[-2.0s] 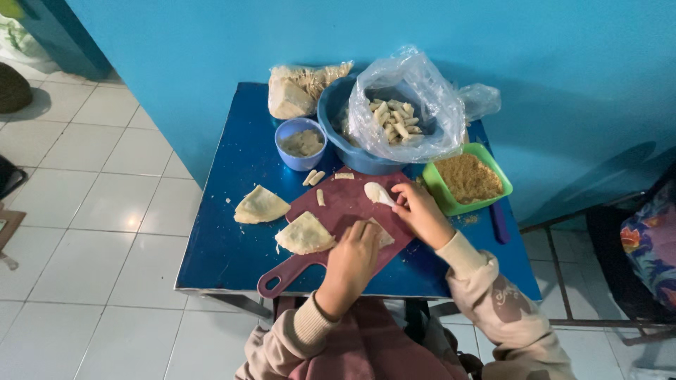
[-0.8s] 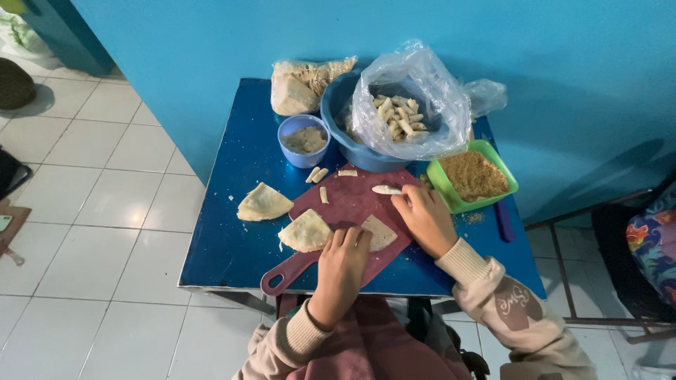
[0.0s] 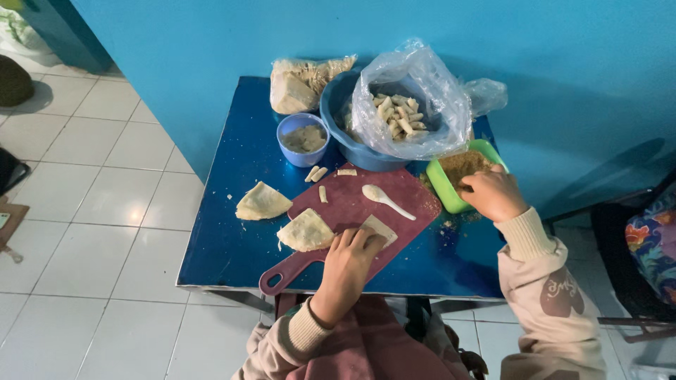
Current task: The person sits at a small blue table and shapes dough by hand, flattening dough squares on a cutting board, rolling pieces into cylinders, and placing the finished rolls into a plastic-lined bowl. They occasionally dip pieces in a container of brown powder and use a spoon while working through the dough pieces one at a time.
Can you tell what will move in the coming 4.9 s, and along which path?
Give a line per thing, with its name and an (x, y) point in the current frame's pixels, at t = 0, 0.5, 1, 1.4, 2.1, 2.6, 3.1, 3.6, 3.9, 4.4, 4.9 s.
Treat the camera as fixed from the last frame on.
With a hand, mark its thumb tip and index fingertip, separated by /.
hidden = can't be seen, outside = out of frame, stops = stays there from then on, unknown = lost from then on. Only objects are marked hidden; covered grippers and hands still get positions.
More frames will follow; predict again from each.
left hand: (368, 256)/(385, 238) (358, 248)/(361, 230) (363, 247)/(354, 241) (366, 249)/(352, 245) (375, 245)/(358, 229) (374, 243)/(366, 229) (376, 247)/(373, 239) (378, 247)/(374, 237) (376, 254)/(372, 240) (376, 242)/(370, 240) (373, 240)/(373, 236)
right hand: (459, 193)/(461, 187) (465, 185)/(468, 188) (433, 196)/(435, 200) (376, 244)/(377, 232) (383, 242)/(383, 237) (395, 240)/(403, 231) (394, 237)/(399, 230) (389, 242)/(390, 233) (384, 248)/(381, 236) stops

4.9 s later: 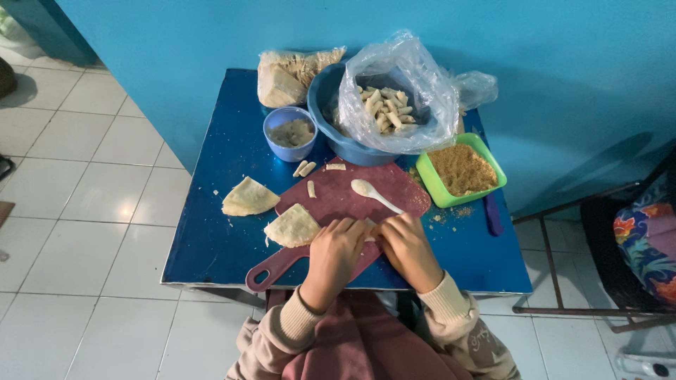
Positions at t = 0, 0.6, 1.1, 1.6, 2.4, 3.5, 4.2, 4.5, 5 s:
thin dough wrapper: (371, 231) (372, 225) (366, 220) (362, 216) (332, 175) stops
thin dough wrapper: hidden hidden hidden hidden hidden (312, 221) (359, 218) (363, 222) (363, 223)
left hand: (364, 234)/(364, 231) (364, 235)/(365, 226) (362, 241)/(369, 217) (342, 230)/(344, 202) (309, 230)/(308, 226) (303, 220)/(303, 217) (375, 230)/(373, 223) (364, 248)/(371, 234) (365, 252)/(373, 235)
right hand: (378, 241)/(376, 233) (378, 236)/(377, 227) (384, 244)/(377, 228) (376, 227)/(368, 204) (344, 235)/(333, 223) (335, 249)/(317, 231) (380, 204)/(379, 184) (397, 211)/(378, 199) (389, 216)/(374, 203)

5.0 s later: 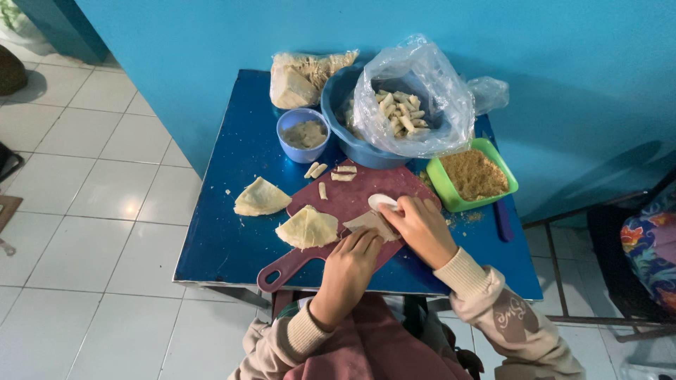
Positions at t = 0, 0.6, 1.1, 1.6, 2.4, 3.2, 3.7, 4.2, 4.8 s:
white plastic spoon: (389, 205) (387, 211) (393, 193) (399, 195) stops
left hand: (372, 255)/(380, 238) (380, 253)/(387, 241) (377, 254)/(383, 243) (381, 258)/(391, 240) (351, 247)/(342, 241) (365, 250)/(345, 243) (352, 241)/(342, 241) (369, 243)/(366, 240) (372, 244)/(366, 233)
right hand: (396, 220)/(382, 206) (404, 222)/(388, 213) (402, 208)/(398, 201) (452, 184)/(451, 178) (444, 183)/(446, 187) (378, 245)/(375, 235) (388, 232)/(391, 227) (385, 235)/(391, 228) (380, 238)/(379, 229)

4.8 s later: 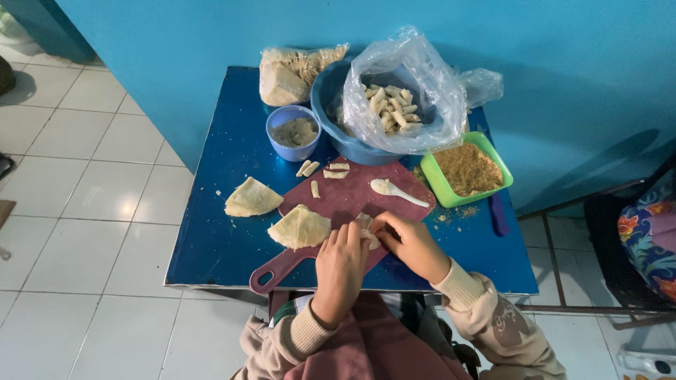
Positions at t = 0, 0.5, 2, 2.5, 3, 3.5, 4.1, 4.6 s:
thin dough wrapper: (369, 231) (367, 229) (367, 228) (365, 230) (365, 225) (360, 220) (341, 190) (337, 185)
left hand: (368, 240)/(362, 230) (358, 251)/(362, 241) (360, 238)/(358, 236) (362, 241)/(364, 222) (356, 240)/(362, 226) (351, 234)/(353, 206) (326, 235)/(318, 211) (319, 226)/(314, 224)
right hand: (376, 234)/(375, 225) (375, 250)/(372, 233) (375, 239)/(374, 231) (373, 241)/(367, 229) (373, 237)/(371, 225) (376, 234)/(367, 213) (350, 190)/(352, 184) (342, 239)/(331, 228)

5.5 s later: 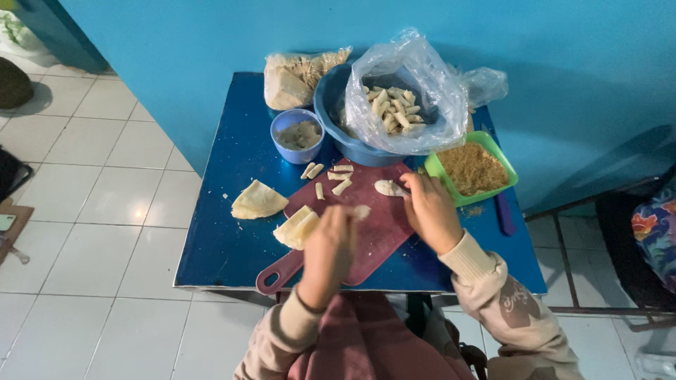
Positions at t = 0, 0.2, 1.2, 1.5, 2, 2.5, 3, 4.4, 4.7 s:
white plastic spoon: (397, 190) (396, 192) (386, 207) (382, 220) (384, 222) (390, 188) stops
thin dough wrapper: (357, 213) (383, 233) (378, 233) (376, 237) (376, 238) (377, 233) (377, 234) (368, 237) (368, 237)
left hand: (355, 223)/(351, 218) (381, 235)/(379, 232) (363, 255)/(371, 240) (362, 254)/(370, 240) (362, 254)/(370, 240) (361, 254)/(369, 241) (361, 252)/(367, 239) (358, 247)/(345, 242) (352, 245)/(345, 242)
right hand: (408, 200)/(403, 180) (406, 201)/(403, 183) (399, 229)/(383, 213) (384, 234)/(374, 220) (389, 237)/(385, 225) (399, 208)/(396, 199) (460, 187)/(467, 182) (368, 239)/(365, 230) (380, 244)/(375, 232)

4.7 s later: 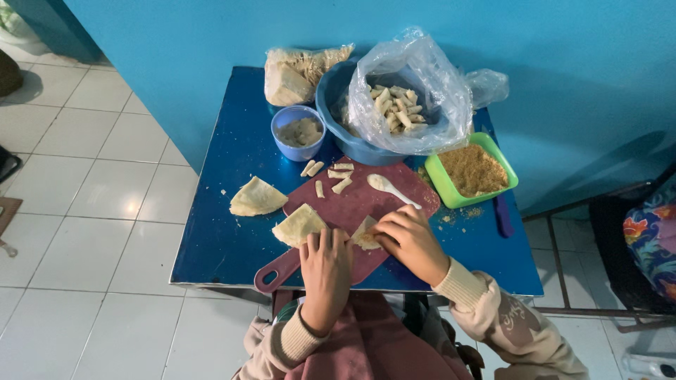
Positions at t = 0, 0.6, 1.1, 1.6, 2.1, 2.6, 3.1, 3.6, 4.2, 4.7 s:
left hand: (350, 243)/(342, 240) (358, 239)/(351, 240) (362, 240)/(362, 232) (372, 247)/(360, 226) (375, 246)/(358, 224) (374, 241)/(360, 222) (372, 242)/(360, 224) (373, 243)/(359, 229) (366, 242)/(363, 233) (368, 242)/(366, 234)
right hand: (377, 243)/(373, 231) (372, 244)/(370, 236) (386, 237)/(391, 229) (377, 245)/(374, 232) (377, 241)/(377, 233) (487, 162)/(492, 161) (410, 229)/(413, 223) (383, 243)/(385, 236) (392, 237)/(398, 230) (382, 236)/(389, 228)

